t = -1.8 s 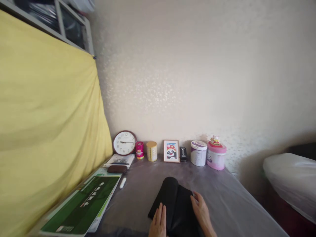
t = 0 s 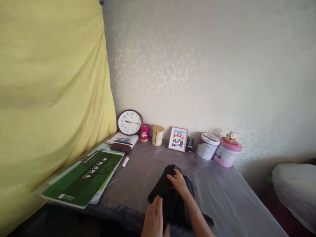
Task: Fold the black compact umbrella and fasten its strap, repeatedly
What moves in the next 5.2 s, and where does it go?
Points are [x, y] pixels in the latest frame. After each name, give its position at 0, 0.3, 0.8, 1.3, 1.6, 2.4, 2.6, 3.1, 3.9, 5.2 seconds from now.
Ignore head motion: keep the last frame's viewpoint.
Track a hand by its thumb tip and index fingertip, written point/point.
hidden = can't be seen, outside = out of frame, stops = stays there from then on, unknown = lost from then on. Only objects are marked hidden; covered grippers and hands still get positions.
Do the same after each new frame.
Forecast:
left hand: [162, 227]/[162, 199] [171, 228]/[173, 199] [159, 214]/[168, 195] [160, 219]/[168, 195] [160, 229]/[168, 194] [161, 223]/[165, 189] [157, 221]/[162, 188] [160, 232]/[166, 193] [162, 228]/[167, 193] [160, 227]/[161, 198]
right hand: [168, 175]/[170, 169] [166, 177]/[164, 174] [169, 179]/[164, 177] [168, 177]/[163, 178] [182, 169]/[180, 166] [192, 184]/[190, 188] [193, 188]/[194, 195] [179, 169]/[178, 172] [177, 177]/[178, 177] [162, 178]/[158, 180]

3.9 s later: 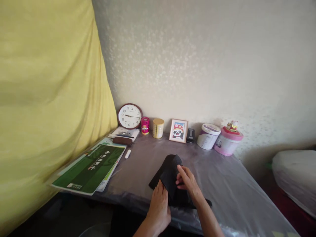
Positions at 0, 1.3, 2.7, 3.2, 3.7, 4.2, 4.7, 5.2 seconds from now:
left hand: [165, 210]/[169, 181] [162, 209]/[163, 185] [161, 210]/[167, 181] [160, 205]/[163, 178] [160, 206]/[162, 178] [160, 210]/[163, 180] [159, 205]/[160, 184] [160, 204]/[167, 181]
right hand: [178, 165]/[179, 166] [163, 167]/[160, 169] [179, 160]/[176, 157] [192, 173]/[189, 175] [192, 174]/[194, 182] [176, 158]/[175, 160] [167, 160]/[169, 158] [164, 168]/[160, 170]

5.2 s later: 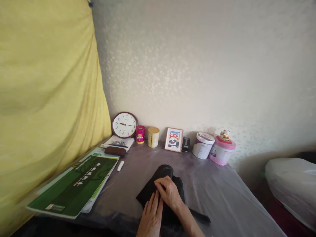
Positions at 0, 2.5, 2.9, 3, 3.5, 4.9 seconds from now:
black compact umbrella: [163, 192] [171, 195] [169, 197] [170, 196] [173, 198] [173, 202]
left hand: [153, 224]/[162, 197] outside/[168, 221] outside/[166, 218] outside/[161, 214] outside/[174, 219] outside/[160, 207]
right hand: [158, 182]/[153, 184] [176, 183]/[177, 176] [177, 186]/[174, 180] [176, 186]/[175, 180] [179, 188]/[174, 185] [175, 190]/[178, 182]

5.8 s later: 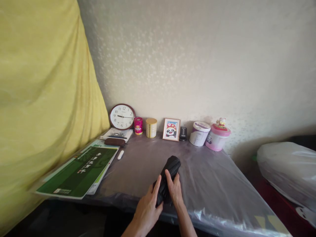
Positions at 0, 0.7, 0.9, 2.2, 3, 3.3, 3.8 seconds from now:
black compact umbrella: [166, 179] [163, 178] [163, 178] [158, 180] [162, 179] [157, 179] [156, 174]
left hand: [159, 202]/[160, 177] [155, 198]/[159, 175] [155, 198]/[160, 177] [151, 205]/[151, 181] [144, 207]/[153, 182] [142, 195]/[142, 178] [134, 194]/[142, 170]
right hand: [167, 172]/[170, 168] [167, 180]/[165, 175] [169, 181]/[168, 181] [168, 166]/[166, 165] [187, 178]/[184, 175] [188, 179]/[186, 178] [188, 181]/[184, 179]

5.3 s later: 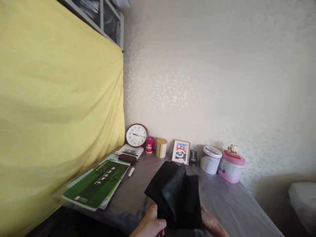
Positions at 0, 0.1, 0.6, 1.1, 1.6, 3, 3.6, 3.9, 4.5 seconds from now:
black compact umbrella: [175, 194] [175, 196] [182, 208] [184, 208] [185, 210] [183, 211] [183, 211] [185, 212] [183, 210]
left hand: [165, 224]/[166, 212] [166, 226]/[168, 210] [161, 234]/[165, 200] [165, 233]/[168, 201] outside/[171, 208] outside/[175, 207] outside/[172, 206] stops

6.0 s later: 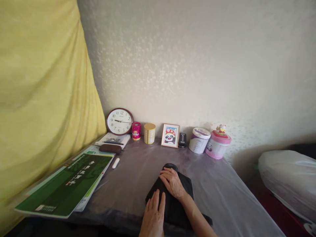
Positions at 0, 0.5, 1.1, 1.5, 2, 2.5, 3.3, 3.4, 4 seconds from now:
left hand: [158, 224]/[163, 194] [153, 220]/[163, 194] [155, 226]/[163, 192] [156, 226]/[162, 192] [156, 227]/[161, 195] [156, 224]/[155, 193] [156, 223]/[164, 195] [154, 221]/[163, 194] [154, 224]/[162, 193]
right hand: [162, 176]/[158, 178] [162, 179]/[158, 182] [194, 179]/[191, 178] [188, 183]/[185, 184] [168, 168]/[168, 169] [163, 171]/[163, 170] [158, 186]/[154, 188] [160, 184]/[155, 185] [167, 163]/[164, 163]

